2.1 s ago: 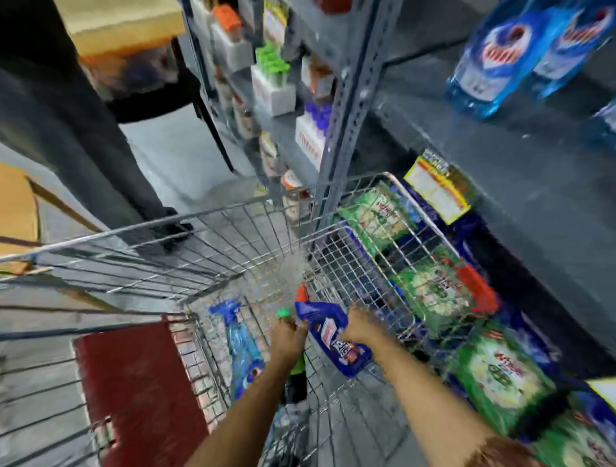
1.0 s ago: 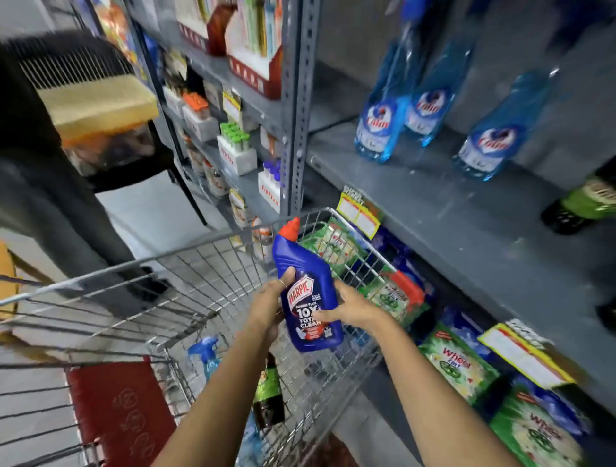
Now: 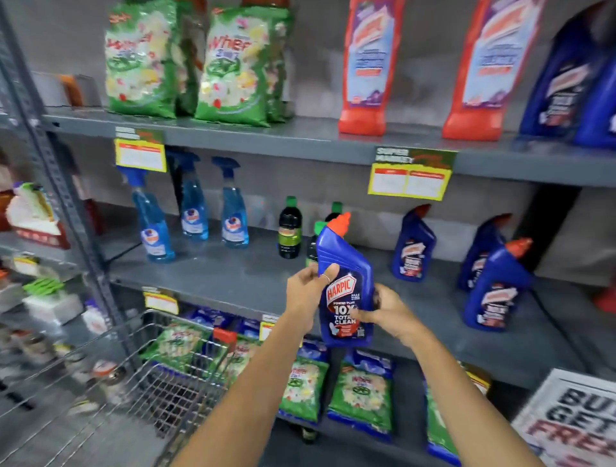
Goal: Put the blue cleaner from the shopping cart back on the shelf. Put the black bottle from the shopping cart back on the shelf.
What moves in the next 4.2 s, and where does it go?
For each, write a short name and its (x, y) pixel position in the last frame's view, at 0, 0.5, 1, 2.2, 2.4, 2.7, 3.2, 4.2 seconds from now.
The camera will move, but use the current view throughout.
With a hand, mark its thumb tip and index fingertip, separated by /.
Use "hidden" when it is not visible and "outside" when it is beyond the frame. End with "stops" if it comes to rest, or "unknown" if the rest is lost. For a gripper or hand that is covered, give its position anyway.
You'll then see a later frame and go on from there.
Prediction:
blue Harpic cleaner bottle: (345, 287) (409, 276) (410, 273) hidden hidden hidden hidden (400, 282)
black Sunny bottle with green cap: hidden hidden hidden outside outside outside (123, 465) (208, 302)
left hand: (339, 270)/(336, 275) (402, 269)/(399, 269) (390, 268)/(383, 264) outside outside outside (85, 416)/(86, 429) (202, 241)/(183, 265)
right hand: (352, 316)/(356, 293) (408, 305)/(416, 287) (407, 306)/(425, 295) outside outside outside outside/(113, 466) (200, 330)/(204, 303)

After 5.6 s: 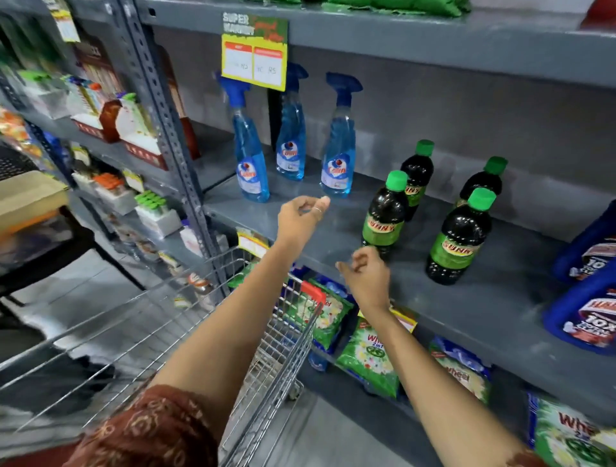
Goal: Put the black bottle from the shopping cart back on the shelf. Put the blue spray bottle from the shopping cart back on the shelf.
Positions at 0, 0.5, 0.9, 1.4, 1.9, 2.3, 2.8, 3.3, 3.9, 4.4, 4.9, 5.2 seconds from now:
blue Colin spray bottle: (184, 457) (184, 457) (181, 455) (192, 462) (186, 412) (194, 335) (268, 277) (293, 225) (307, 176) stops
left hand: (322, 203)/(319, 211) (147, 351)/(139, 364) (149, 426)/(148, 436) (170, 431)/(175, 458) (160, 384)/(172, 396) (179, 307)/(178, 323) (267, 238)/(264, 261) (289, 197)/(284, 211) (303, 166)/(299, 168) (276, 169)/(273, 169) (271, 193)/(245, 176) (270, 193)/(246, 176)
right hand: (329, 266)/(345, 262) (179, 377)/(182, 367) (185, 445)/(184, 433) outside/(199, 466) (192, 436)/(200, 417) (215, 375)/(219, 346) (282, 332)/(287, 294) (293, 270)/(308, 250) (300, 213)/(321, 197) (303, 224)/(315, 215) stops

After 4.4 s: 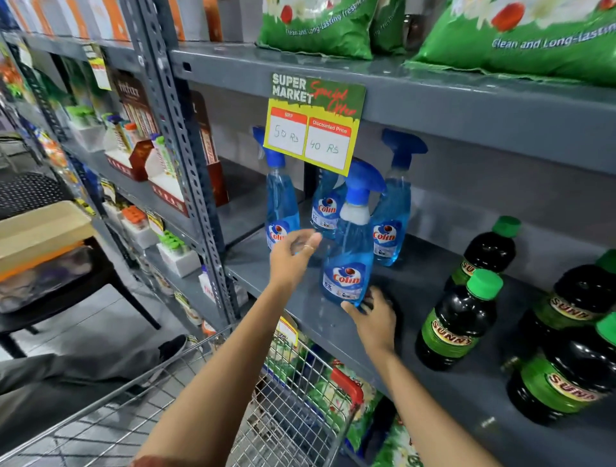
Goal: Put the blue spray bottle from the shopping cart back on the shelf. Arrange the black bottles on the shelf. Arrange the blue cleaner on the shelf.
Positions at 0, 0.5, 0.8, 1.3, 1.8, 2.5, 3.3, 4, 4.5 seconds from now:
blue Colin spray bottle: (280, 200) (281, 209) (282, 210) (282, 211) (284, 215) (284, 215) (284, 215) (284, 215) hidden
left hand: (312, 240)/(309, 239) (302, 259)/(273, 235) (301, 258)/(275, 236) (301, 264)/(263, 243) (358, 310)/(348, 298) (451, 361)/(426, 318) (468, 355)/(435, 320) outside outside
right hand: (341, 305)/(355, 294) (338, 303)/(356, 300) (341, 301)/(355, 296) (341, 305)/(359, 291) (423, 354)/(430, 349) (510, 386)/(575, 378) (551, 416)/(612, 406) outside outside

